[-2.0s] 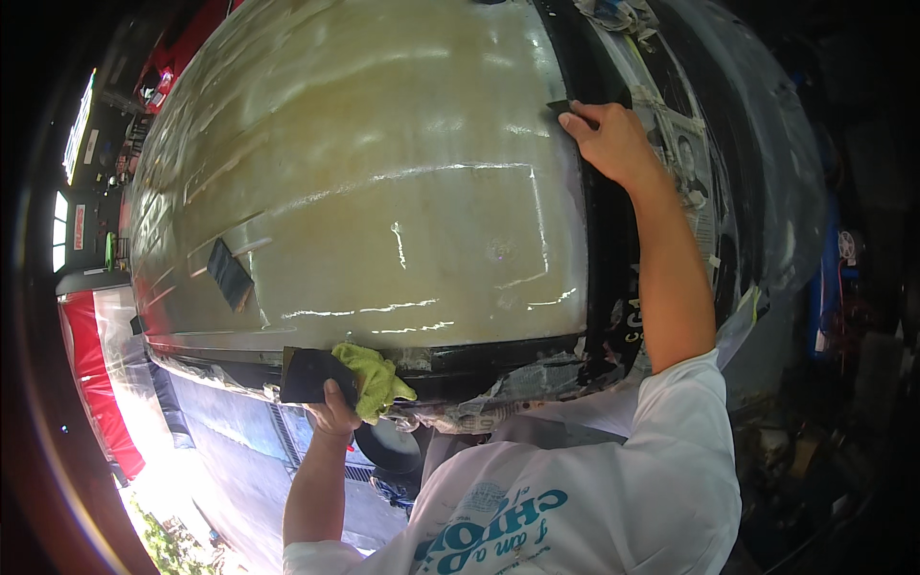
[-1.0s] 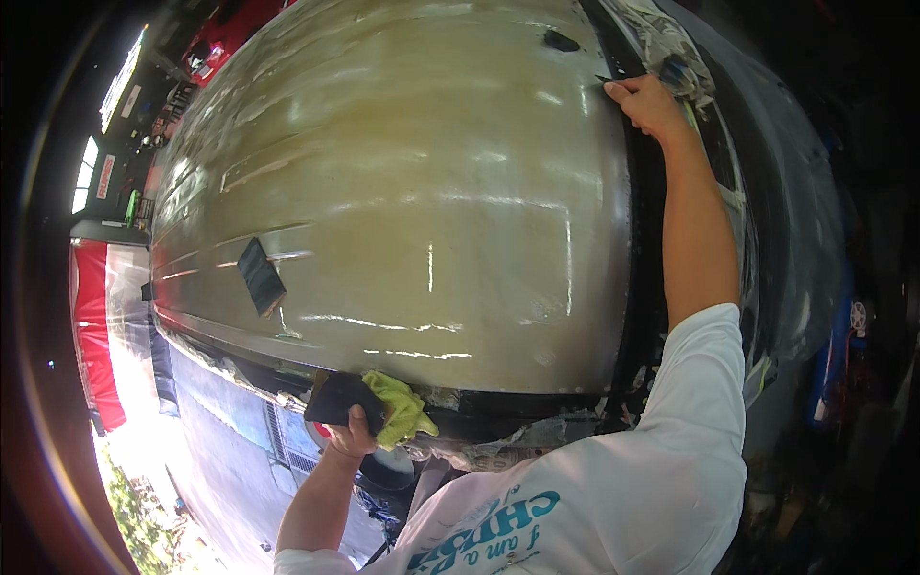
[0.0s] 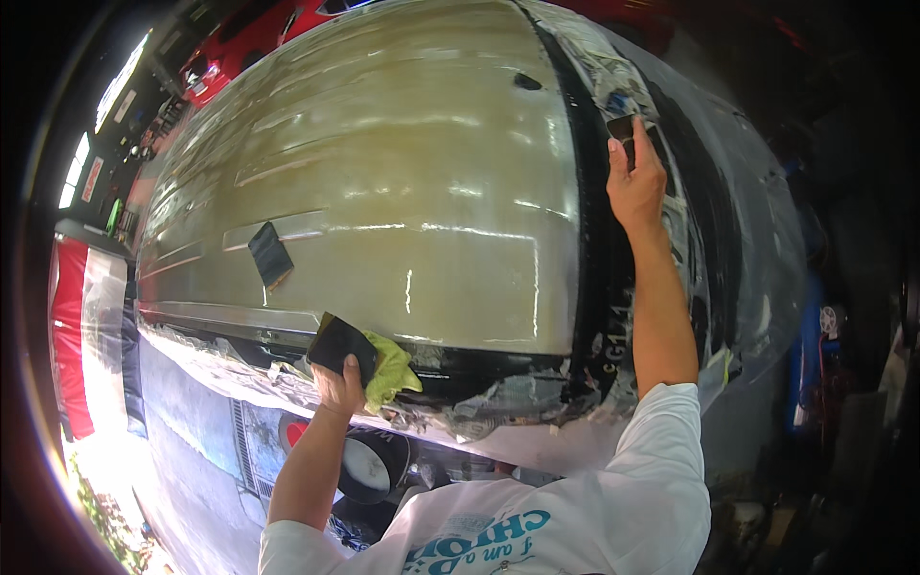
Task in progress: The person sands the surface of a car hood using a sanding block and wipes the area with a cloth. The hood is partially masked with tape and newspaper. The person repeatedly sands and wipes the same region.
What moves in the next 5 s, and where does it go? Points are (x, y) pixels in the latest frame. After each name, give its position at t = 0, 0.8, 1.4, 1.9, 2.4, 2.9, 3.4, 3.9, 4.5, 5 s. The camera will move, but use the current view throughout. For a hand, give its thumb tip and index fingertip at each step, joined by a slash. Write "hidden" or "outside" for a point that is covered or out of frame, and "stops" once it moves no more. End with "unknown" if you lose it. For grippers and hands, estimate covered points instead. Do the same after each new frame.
yellow-green cloth: (390, 371) (382, 342) (394, 352) (403, 352) (408, 349) (411, 372) (441, 429) (397, 434) (392, 474) (387, 477)
black folded sandpaper sheet: (342, 348) (338, 308) (352, 318) (364, 314) (372, 309) (358, 328) (372, 377) (351, 387) (363, 446) (392, 448)
small black sanding block: (622, 134) (642, 333) stops
yellow-handled tool: hidden (642, 430) (619, 378) (628, 382) stops
left hand: (351, 356)/(344, 335) (350, 320)/(342, 315) (359, 329)/(349, 328) (367, 328)/(356, 334) (373, 321)/(362, 322) (364, 340)/(383, 359) (380, 398)/(410, 394) (360, 406)/(389, 396) (365, 446)/(384, 431) (363, 446)/(387, 440)
right hand: (615, 141)/(638, 116) (658, 393)/(684, 380) (631, 346)/(651, 348) (652, 384)/(685, 372) (601, 508)/(626, 492) (594, 513)/(613, 501) (443, 445)/(438, 415) (416, 455)/(404, 425) (382, 494)/(376, 472) (390, 478)/(397, 462)

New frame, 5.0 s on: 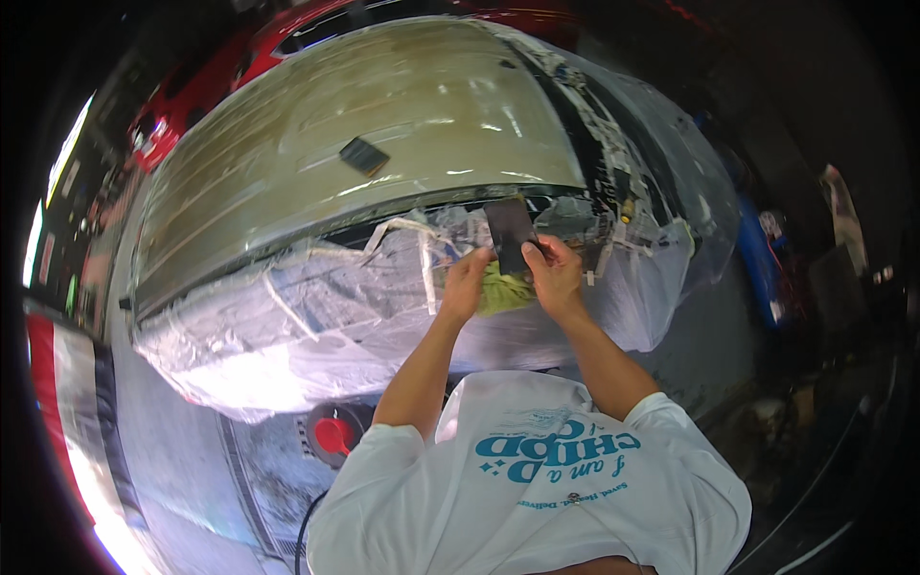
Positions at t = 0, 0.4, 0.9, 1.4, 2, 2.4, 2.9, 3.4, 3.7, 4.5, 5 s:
yellow-green cloth: (502, 292) (478, 275) (507, 262) (563, 161) (527, 166) (476, 190) stops
black folded sandpaper sheet: (512, 234) (480, 247) (537, 219) (592, 181) (554, 191) (562, 186) (561, 173) (559, 187) (558, 178) (562, 179) (554, 149)
left hand: (484, 251)/(494, 257) (451, 247)/(483, 241) (480, 231)/(514, 234) (561, 151)/(551, 136) (531, 167)/(515, 154) (481, 200)/(469, 173) stops
right hand: (521, 250)/(520, 241) (492, 277)/(494, 250) (547, 229)/(537, 221) (590, 191)/(591, 180) (554, 206)/(561, 182) (566, 199)/(568, 178) (563, 192)/(566, 170) (560, 211)/(565, 178) (561, 203)/(566, 173) (567, 198)/(571, 172) (559, 173)/(563, 152)

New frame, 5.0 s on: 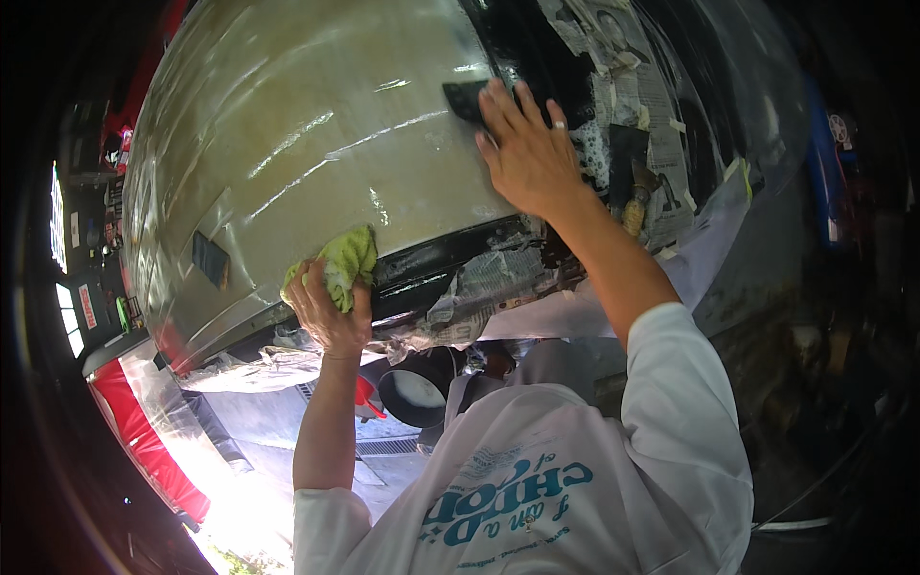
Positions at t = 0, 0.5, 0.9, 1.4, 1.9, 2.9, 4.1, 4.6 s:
black folded sandpaper sheet: (471, 103) (480, 144) (474, 104) (483, 149) (479, 116) (469, 106) (465, 88) (455, 47)
right hand: (486, 157)/(492, 104) (490, 163)/(494, 112) (490, 147)/(492, 95) (501, 181)/(498, 125) (493, 153)/(497, 100) (481, 122)/(481, 79) (477, 106)/(474, 58) (473, 90)/(472, 45)

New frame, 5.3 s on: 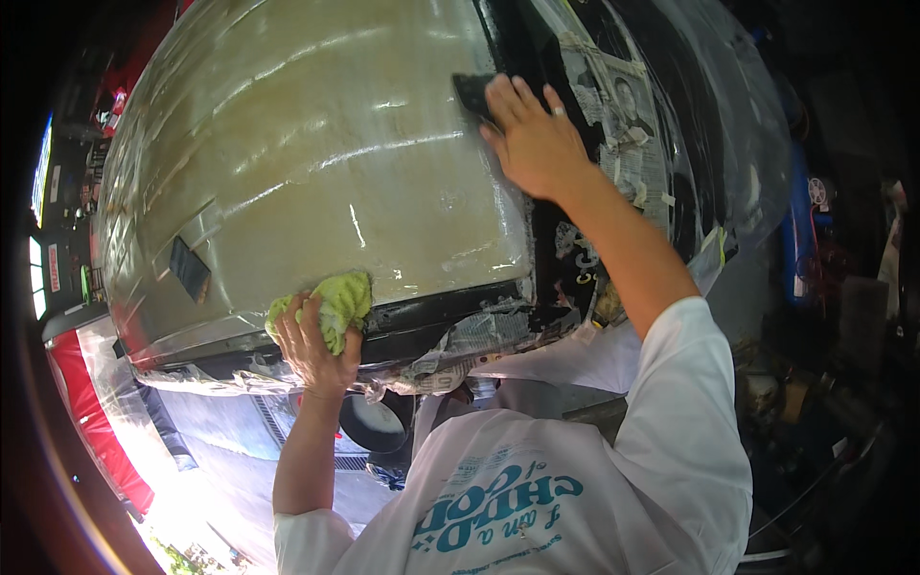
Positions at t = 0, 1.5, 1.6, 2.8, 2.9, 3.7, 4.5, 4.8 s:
black folded sandpaper sheet: (479, 96) (462, 85) (463, 76) (471, 66) (472, 86) (472, 58) (461, 36) (460, 53)
right hand: (490, 135)/(497, 91) (475, 100)/(479, 61) (476, 103)/(481, 64) (492, 98)/(490, 54) (496, 114)/(492, 68) (491, 89)/(491, 48) (476, 64)/(481, 26) (472, 81)/(478, 45)

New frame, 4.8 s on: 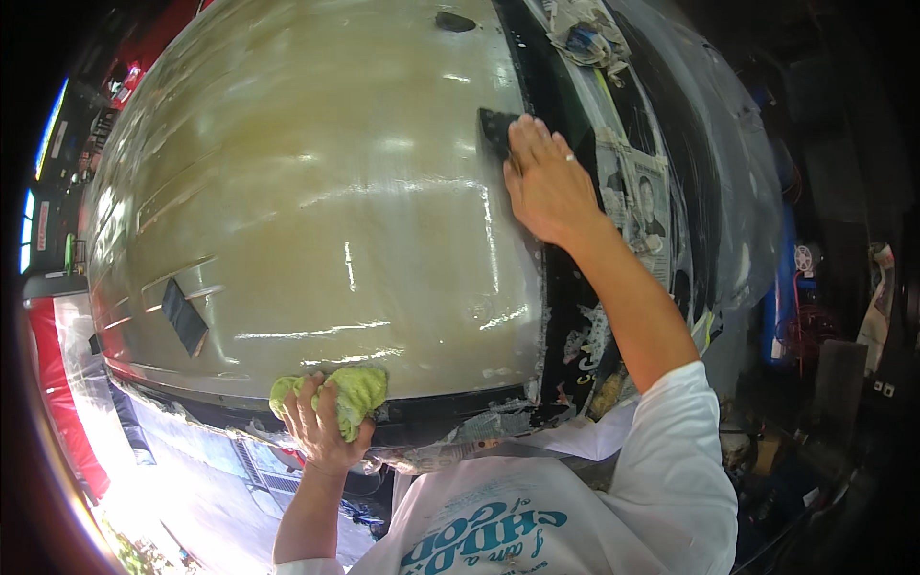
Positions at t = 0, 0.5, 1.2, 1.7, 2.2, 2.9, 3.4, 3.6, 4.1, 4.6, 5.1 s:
black folded sandpaper sheet: (499, 132) (496, 67) (496, 53) (496, 63) (495, 46) (605, 5) (627, 40) (631, 111) (625, 147) (509, 62) (506, 35)
right hand: (507, 167)/(518, 126) (504, 93)/(514, 63) (509, 74)/(512, 51) (524, 85)/(510, 54) (526, 68)/(508, 41) (596, 21)/(580, 9) (653, 50)/(619, 23) (695, 127)/(624, 88) (636, 134)/(626, 103) (510, 70)/(513, 48) (504, 45)/(509, 35)

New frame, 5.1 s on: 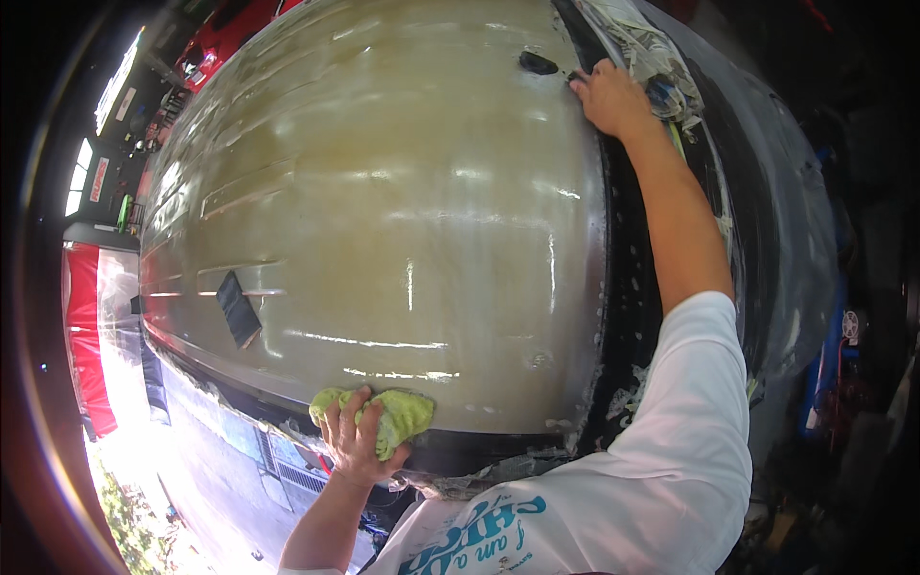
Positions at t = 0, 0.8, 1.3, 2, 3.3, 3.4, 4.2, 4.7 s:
right hand: (576, 90)/(581, 79) (582, 82)/(579, 67) (589, 106)/(578, 89) (586, 88)/(582, 71) (588, 99)/(586, 89) (585, 97)/(586, 90) (578, 94)/(567, 80) (600, 100)/(578, 86)

